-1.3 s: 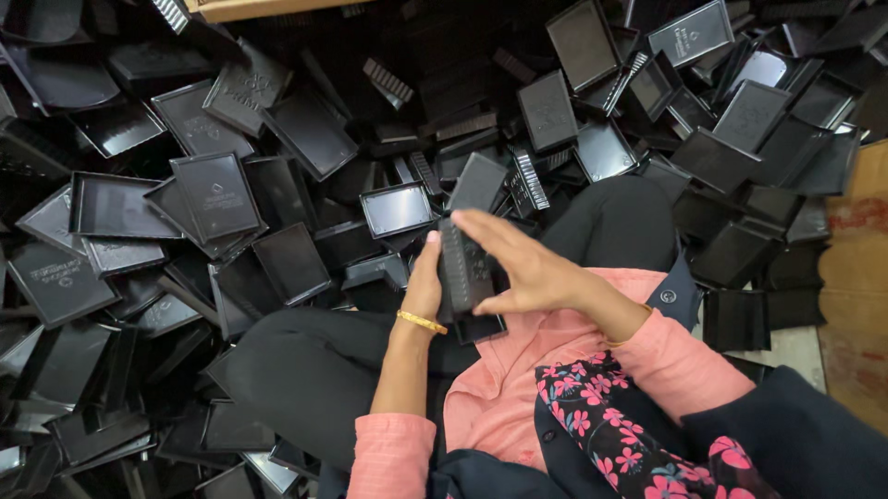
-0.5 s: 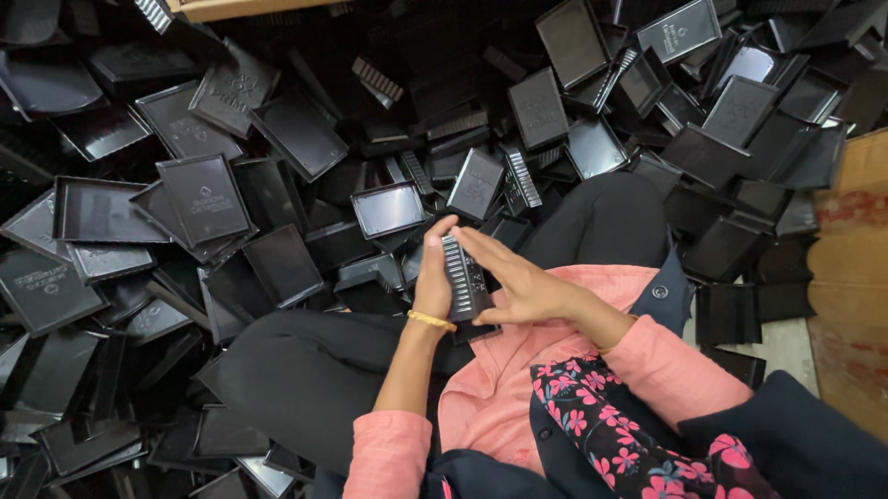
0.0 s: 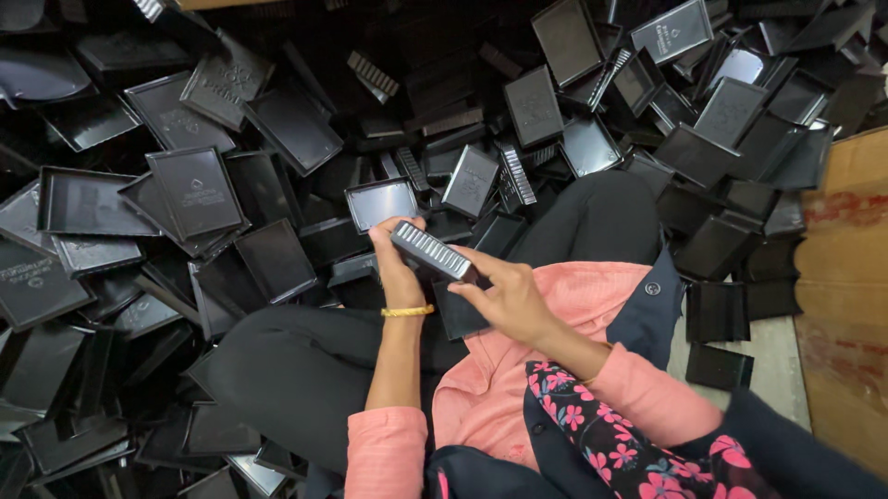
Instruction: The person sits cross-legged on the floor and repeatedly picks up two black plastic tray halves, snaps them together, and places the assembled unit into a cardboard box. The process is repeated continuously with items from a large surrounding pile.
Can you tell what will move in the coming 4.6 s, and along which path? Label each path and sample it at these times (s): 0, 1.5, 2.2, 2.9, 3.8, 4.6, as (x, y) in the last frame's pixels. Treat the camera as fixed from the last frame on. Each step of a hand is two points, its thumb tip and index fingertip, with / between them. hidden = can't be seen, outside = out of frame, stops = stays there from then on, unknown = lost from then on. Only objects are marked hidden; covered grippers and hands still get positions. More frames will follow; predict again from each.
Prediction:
black plastic tray base: (382, 204) (438, 258) (465, 253) (436, 252) hidden hidden
black ribbed plastic lid: hidden (457, 227) (506, 221) (454, 256) hidden hidden
black ribbed plastic lid: (470, 180) (470, 180) (470, 180) (470, 180) (470, 180) (500, 225)
left hand: (373, 233)/(409, 221) (423, 224)/(437, 209) (453, 258)/(435, 213) (399, 230)/(428, 201) (417, 206)/(407, 205) (424, 246)/(433, 200)
right hand: (458, 292)/(460, 251) (458, 257)/(472, 198) (507, 237)/(506, 206) (445, 290)/(460, 235) outside/(495, 6) (495, 185)/(508, 169)

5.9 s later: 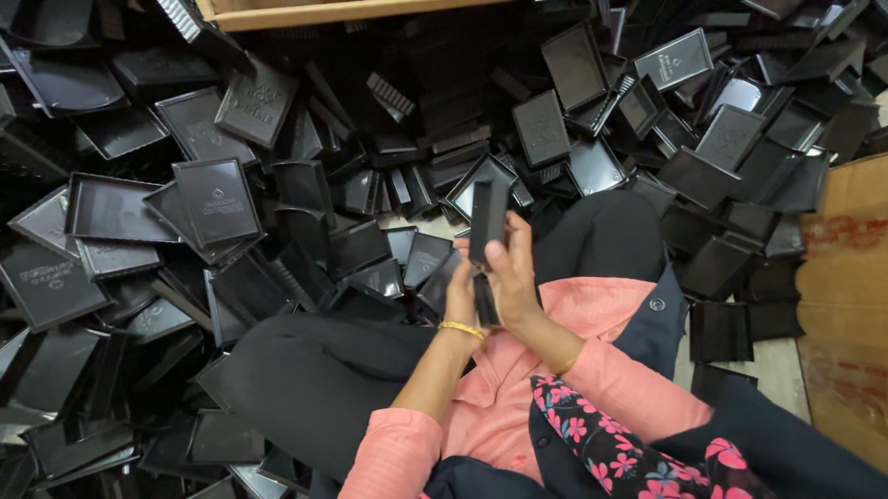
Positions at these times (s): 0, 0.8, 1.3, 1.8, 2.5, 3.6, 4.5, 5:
black plastic tray base: (481, 291) (463, 267) (450, 295) (462, 144) hidden hidden hidden hidden
black ribbed plastic lid: (487, 222) (505, 203) (459, 288) (461, 141) hidden hidden hidden hidden
black plastic tray base: hidden hidden hidden hidden (408, 265) (433, 286) hidden hidden
black ribbed plastic lid: (472, 191) (472, 191) (472, 191) (480, 200) (488, 209) (447, 276) hidden hidden
black ribbed plastic lid: hidden hidden hidden hidden hidden hidden (471, 216) (448, 254)
left hand: (459, 249)/(488, 241) (441, 267)/(446, 225) (426, 242)/(457, 246) (408, 219)/(429, 211) (364, 243)/(393, 209) (382, 243)/(390, 244) (405, 246)/(420, 242) (403, 243)/(422, 223)
right hand: (499, 242)/(504, 210) (503, 243)/(520, 191) (474, 302)/(467, 275) (488, 172)/(511, 142) (492, 245)/(500, 187) (466, 283)/(481, 256) (488, 211)/(480, 195) (436, 276)/(446, 225)

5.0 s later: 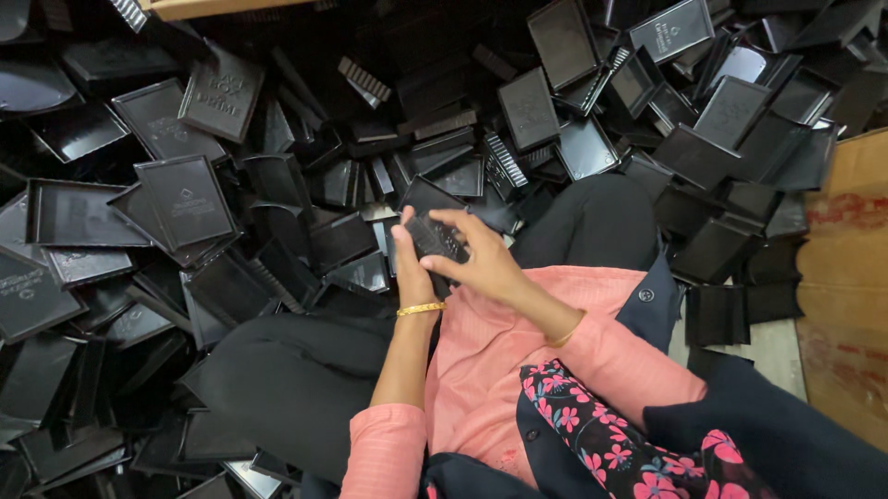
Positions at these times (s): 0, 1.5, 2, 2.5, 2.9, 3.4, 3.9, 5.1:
black plastic tray base: hidden (386, 258) (414, 250) (420, 255) (441, 285) (397, 123) hidden hidden
black ribbed plastic lid: hidden (473, 226) (461, 241) (438, 244) (448, 280) (397, 116) hidden hidden
black plastic tray base: hidden hidden hidden hidden hidden hidden (414, 239) (418, 256)
black ribbed plastic lid: hidden hidden hidden hidden hidden hidden (466, 240) (439, 243)
left hand: (393, 230)/(412, 208) (372, 243)/(365, 230) (364, 225)/(397, 206) (386, 222)/(422, 200) (400, 219)/(416, 239) (386, 226)/(395, 239) (396, 239)/(374, 207) (383, 223)/(416, 214)
right hand: (426, 264)/(435, 211) (490, 225)/(492, 217) (453, 277)/(466, 222) (436, 287)/(444, 228) (461, 270)/(448, 278) (442, 140)/(443, 119) (472, 220)/(469, 213) (451, 272)/(452, 216)

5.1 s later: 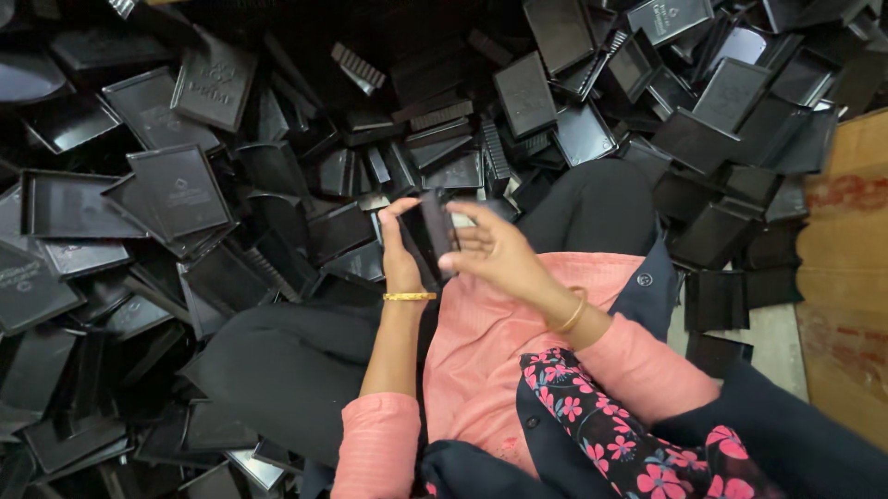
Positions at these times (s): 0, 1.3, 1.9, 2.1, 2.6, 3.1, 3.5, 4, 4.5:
black plastic tray base: hidden (332, 106) (427, 247) (419, 242) (428, 262) (422, 184) hidden hidden hidden
black ribbed plastic lid: hidden hidden (453, 210) (453, 212) (438, 253) (422, 178) hidden hidden hidden
black plastic tray base: hidden hidden hidden hidden hidden hidden (470, 230) (411, 234) (442, 251)
black ribbed plastic lid: hidden hidden hidden hidden (452, 161) (450, 162) (448, 162) (438, 228) (452, 244)
left hand: (381, 214)/(414, 204) (364, 151)/(337, 125) (383, 210)/(409, 191) (370, 211)/(410, 190) (391, 206)/(426, 216) (377, 215)/(395, 218) (454, 229)/(451, 212) (366, 199)/(402, 179) (413, 200)/(429, 211)
right hand: (450, 262)/(451, 205) (439, 97)/(434, 86) (466, 236)/(473, 217) (455, 250)/(471, 200) (456, 263)/(442, 260) (446, 198)/(491, 183) (463, 168)/(453, 156) (447, 258)/(451, 204) (459, 244)/(446, 245)

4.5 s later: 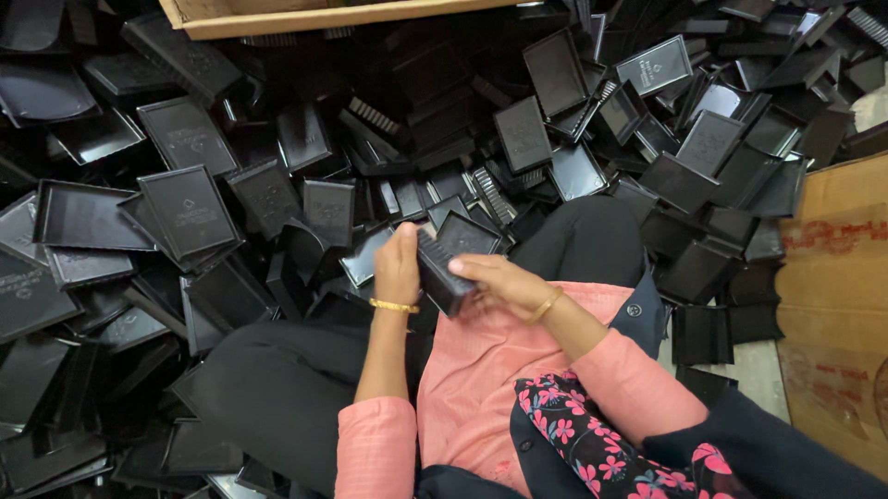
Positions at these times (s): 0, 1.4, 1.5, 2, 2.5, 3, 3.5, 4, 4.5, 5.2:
black plastic tray base: hidden (351, 249) (352, 259) (411, 270) (417, 268) (425, 281) hidden hidden hidden hidden
black ribbed plastic lid: hidden (456, 249) (433, 220) (444, 259) (432, 260) (431, 274) hidden hidden hidden hidden
black plastic tray base: hidden hidden hidden hidden hidden hidden (385, 243) (377, 245) (408, 257) (431, 271)
black ribbed plastic lid: hidden hidden hidden hidden hidden hidden hidden (470, 211) (437, 250) (437, 260)
left hand: (411, 226)/(424, 238) (299, 244)/(325, 206) (303, 249)/(322, 213) (369, 238)/(408, 222) (385, 234)/(417, 220) (372, 237)/(388, 251) (389, 224)/(376, 212) (370, 239)/(352, 201) (369, 226)/(404, 201) (411, 231)/(427, 226)
right hand: (453, 271)/(440, 271) (434, 236)/(450, 204) (435, 222)/(444, 201) (440, 290)/(447, 229) (434, 297)/(441, 246) (447, 300)/(448, 272) (475, 93)/(470, 55) (488, 232)/(484, 197) (444, 290)/(463, 221) (448, 278)/(432, 258)

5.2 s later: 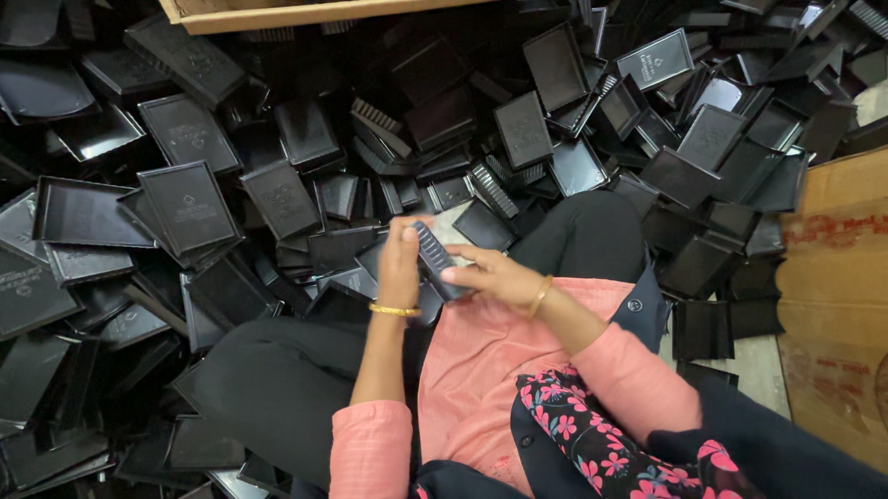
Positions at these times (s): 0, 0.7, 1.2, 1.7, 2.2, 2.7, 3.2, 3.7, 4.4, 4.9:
black plastic tray base: (430, 268) (431, 12) hidden hidden hidden hidden hidden hidden hidden hidden
black ribbed plastic lid: (437, 256) (434, 8) hidden hidden hidden hidden hidden hidden hidden hidden
black plastic tray base: hidden (384, 260) (420, 243) (411, 248) (414, 252) (436, 268) (391, 57) hidden hidden hidden
black ribbed plastic lid: hidden hidden (463, 172) (441, 243) (432, 246) (441, 260) (395, 51) hidden hidden hidden
black plastic tray base: (343, 248) (343, 248) (343, 248) (343, 248) (343, 248) (343, 248) (348, 247) (345, 245) (401, 238) (416, 278)
black ribbed plastic lid: hidden hidden hidden hidden hidden hidden (399, 254) (402, 253) (439, 226) (423, 269)
left hand: (411, 228)/(427, 223) (438, 252)/(432, 253) (391, 224)/(385, 198) (372, 222)/(405, 207) (378, 219)/(409, 203) (402, 213)/(403, 232) (338, 249)/(322, 232) (306, 224)/(298, 211) (371, 229)/(380, 203) (365, 221)/(393, 232)
right hand: (447, 274)/(432, 255) (496, 31)/(474, 37) (481, 202)/(485, 164) (436, 270)/(453, 225) (437, 277)/(440, 227) (465, 257)/(447, 263) (435, 113)/(455, 120) (392, 286)/(403, 237) (442, 267)/(450, 210) (449, 264)/(432, 263)

